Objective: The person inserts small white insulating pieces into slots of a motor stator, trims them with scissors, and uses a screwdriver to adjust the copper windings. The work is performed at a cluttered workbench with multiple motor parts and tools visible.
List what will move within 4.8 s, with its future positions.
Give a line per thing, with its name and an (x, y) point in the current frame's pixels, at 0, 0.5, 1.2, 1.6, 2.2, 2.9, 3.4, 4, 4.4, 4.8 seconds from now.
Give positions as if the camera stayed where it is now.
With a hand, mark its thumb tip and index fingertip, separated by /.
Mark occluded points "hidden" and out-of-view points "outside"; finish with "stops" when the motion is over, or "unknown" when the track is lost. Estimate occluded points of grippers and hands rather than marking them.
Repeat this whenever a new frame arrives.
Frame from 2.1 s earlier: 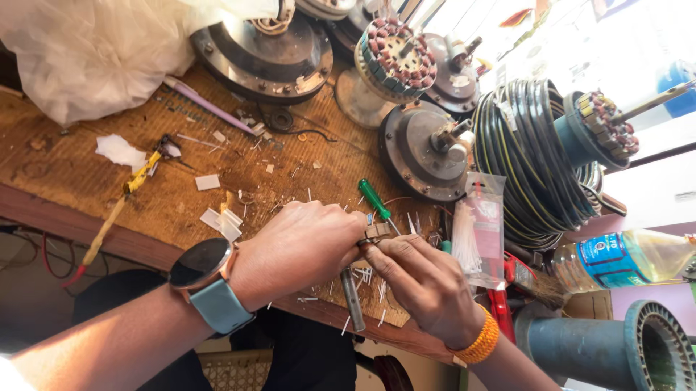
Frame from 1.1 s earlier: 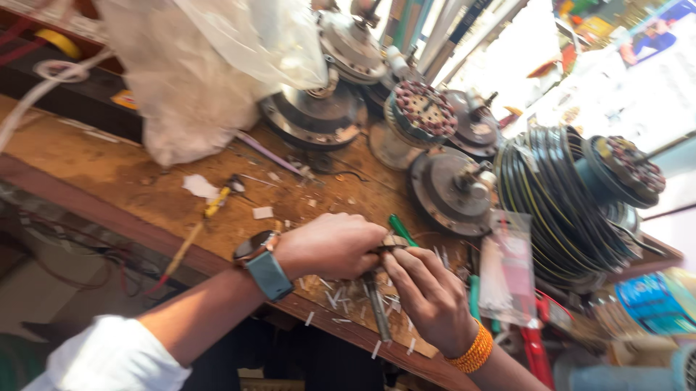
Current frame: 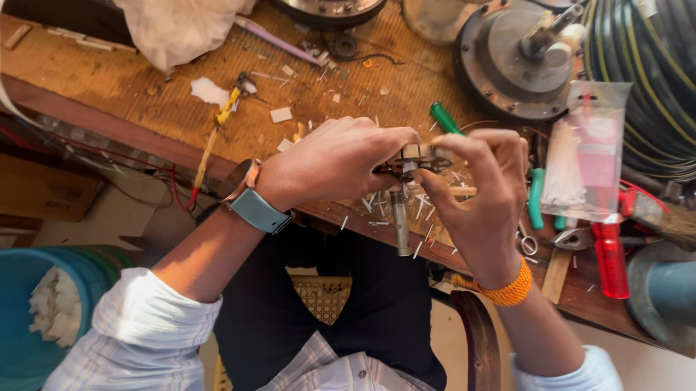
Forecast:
motor stator with copper windings and shaft: (408, 163) (387, 182) (398, 185) (398, 197) (397, 204) (393, 200) (393, 207) (399, 216) (401, 213) (400, 210)
green-handled screwdriver: (447, 122) (447, 122) (447, 122) (447, 122) (447, 122) (447, 122) (447, 122) (447, 122) (445, 126) (593, 220)
left hand: (396, 188)/(406, 152) (391, 201)/(377, 151) (401, 199)/(389, 169) (408, 211)/(387, 179) (403, 233)/(387, 205) (398, 220)/(379, 193) (394, 230)/(387, 210) (399, 247)/(397, 220) (399, 242)/(392, 217) (402, 236)/(393, 214)
right hand: (418, 175)/(441, 141) (396, 195)/(404, 159) (406, 200)/(417, 163) (408, 211)/(417, 179) (407, 227)/(422, 193) (409, 207)/(417, 189) (408, 215)/(416, 196) (472, 143)/(477, 124) (453, 137)/(458, 94) (596, 251)/(621, 225)

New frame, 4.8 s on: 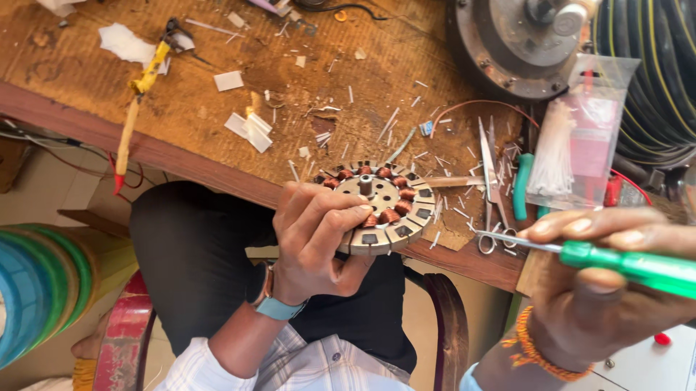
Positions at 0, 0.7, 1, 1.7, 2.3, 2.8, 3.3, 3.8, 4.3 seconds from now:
motor stator with copper windings and shaft: (372, 206) (374, 212) (376, 211) (376, 210) (375, 211) (370, 212) (372, 209) (375, 158) (382, 151)
green-handled screwdriver: (614, 262) (490, 272) (497, 274) (473, 276) (470, 272) (461, 285) (486, 268) (515, 182) (467, 213)
left hand: (373, 235)/(363, 212) (375, 246)/(383, 214) (373, 249)/(386, 215) (373, 252)/(400, 216) (375, 256)/(400, 220) (376, 256)/(397, 215) (381, 245)/(397, 211) (377, 170)/(382, 137) (385, 162)/(382, 136)
right hand: (595, 275)/(624, 242) (480, 270)/(560, 267) (486, 275)/(555, 275) (460, 269)/(519, 275) (451, 257)/(490, 247) (438, 269)/(476, 269) (465, 260)/(501, 248) (512, 185)/(540, 160) (446, 197)/(477, 187)

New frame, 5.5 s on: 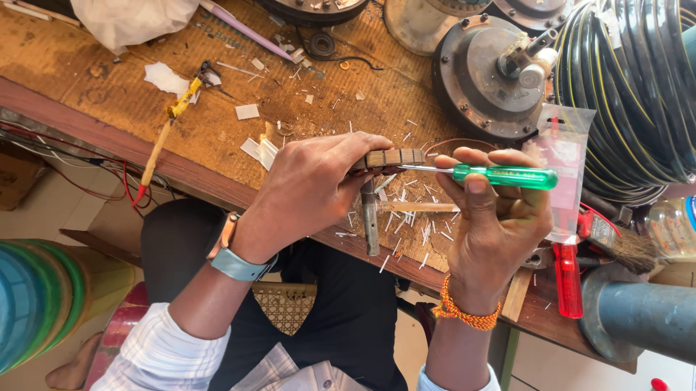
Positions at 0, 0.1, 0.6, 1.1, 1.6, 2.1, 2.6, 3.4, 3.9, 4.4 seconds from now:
motor stator with copper windings and shaft: (377, 162) (379, 160) (377, 147) (383, 150) (382, 158) (381, 153) (376, 175) (372, 173) (366, 168) (363, 171)
green-handled screwdriver: (478, 174) (476, 172) (467, 188) (498, 185) (477, 153) (467, 187) (468, 145) (359, 133) stops
left hand: (367, 174)/(384, 142) (369, 173)/(386, 140) (373, 162)/(390, 133) (383, 156)/(394, 134) (382, 164)/(401, 139) (383, 162)/(394, 140) (370, 175)/(386, 158) (366, 189)/(387, 148) (337, 187)/(375, 149) (351, 201)/(375, 144)
right hand: (473, 172)/(493, 150) (470, 167)/(491, 147) (445, 175)/(470, 167) (483, 179)/(509, 158) (459, 151)/(480, 124) (444, 173)/(464, 157) (459, 143)/(465, 131) (394, 189)/(388, 135) (381, 192)/(377, 139) (375, 188)/(378, 140)

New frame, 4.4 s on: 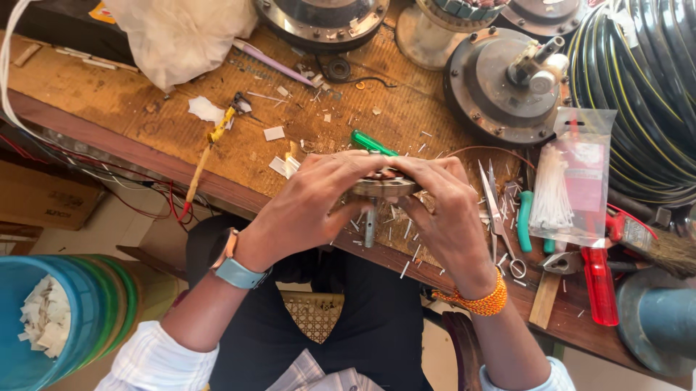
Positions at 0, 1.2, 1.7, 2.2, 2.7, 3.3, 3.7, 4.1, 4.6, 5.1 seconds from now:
steel scissors: (498, 223) (498, 223) (498, 223) (498, 223) (497, 226) (498, 243) (496, 279) (600, 270) (531, 231) (611, 213)
small white insulating piece: (293, 163) (293, 163) (293, 163) (293, 163) (290, 244) (286, 246) (334, 251) (379, 256) (519, 276) (540, 259)
left hand: (370, 210)/(388, 157) (368, 199)/(389, 174) (393, 212)/(385, 155) (297, 213)/(293, 173) (279, 238)/(284, 235) (277, 243)/(285, 237) (292, 242)/(300, 235) (366, 248)/(382, 240) (508, 269)/(519, 256) (512, 253)/(518, 244)
right hand: (393, 198)/(392, 153) (398, 199)/(404, 162) (462, 223)/(473, 193) (489, 272)/(510, 248) (497, 279)/(512, 253) (494, 296)/(521, 264) (505, 330)/(531, 293) (478, 281)/(480, 256) (465, 288)/(448, 246) (508, 262)/(523, 211)

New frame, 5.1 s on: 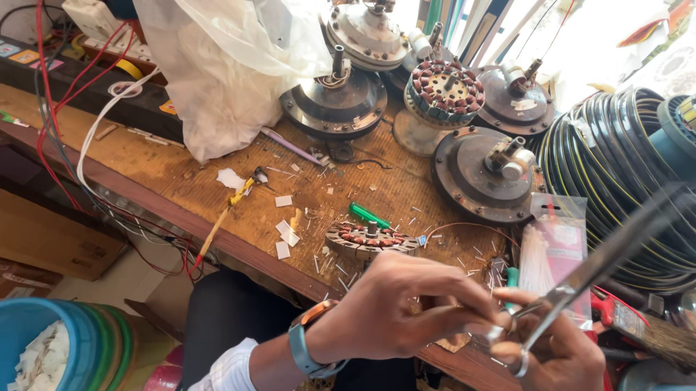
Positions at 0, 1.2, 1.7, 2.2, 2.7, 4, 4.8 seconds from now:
steel scissors: (565, 293) (430, 275) (403, 277) (397, 272) (389, 279) (465, 290) (545, 342)
small white insulating piece: (495, 331) (404, 257) (404, 250) (402, 244) (394, 260) (385, 323) (455, 345)
left hand: (475, 326)/(481, 318) (397, 247)/(397, 242) (398, 241)/(398, 239) (395, 235)/(394, 235) (390, 245)/(390, 251) (380, 317)/(391, 311) (452, 342)/(462, 333)
right hand: (494, 345)/(509, 291) outside/(397, 309) (417, 390)/(382, 315) (415, 380)/(388, 315) outside/(386, 347) outside/(462, 352) (462, 365)/(471, 344)

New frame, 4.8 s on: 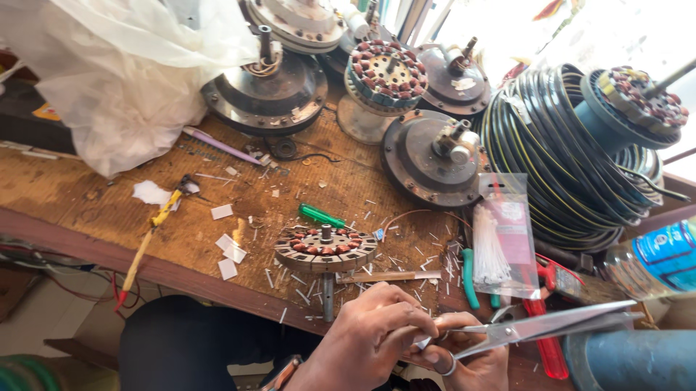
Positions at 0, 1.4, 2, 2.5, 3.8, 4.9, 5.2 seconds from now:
steel scissors: (511, 331) (434, 350) (410, 379) (411, 378) (409, 376) (471, 352) (425, 386)
small white insulating piece: (423, 341) (405, 335) (399, 326) (400, 328) (396, 322) (421, 329) (416, 329)
left hand: (420, 336)/(429, 327) (395, 330)/(399, 318) (396, 317)/(396, 311) (397, 318)/(397, 311) (393, 310)/(394, 309) (412, 325)/(420, 315) (412, 326)/(415, 320)
right hand: (428, 349)/(434, 325) outside/(388, 361) outside outside outside outside/(437, 342) outside

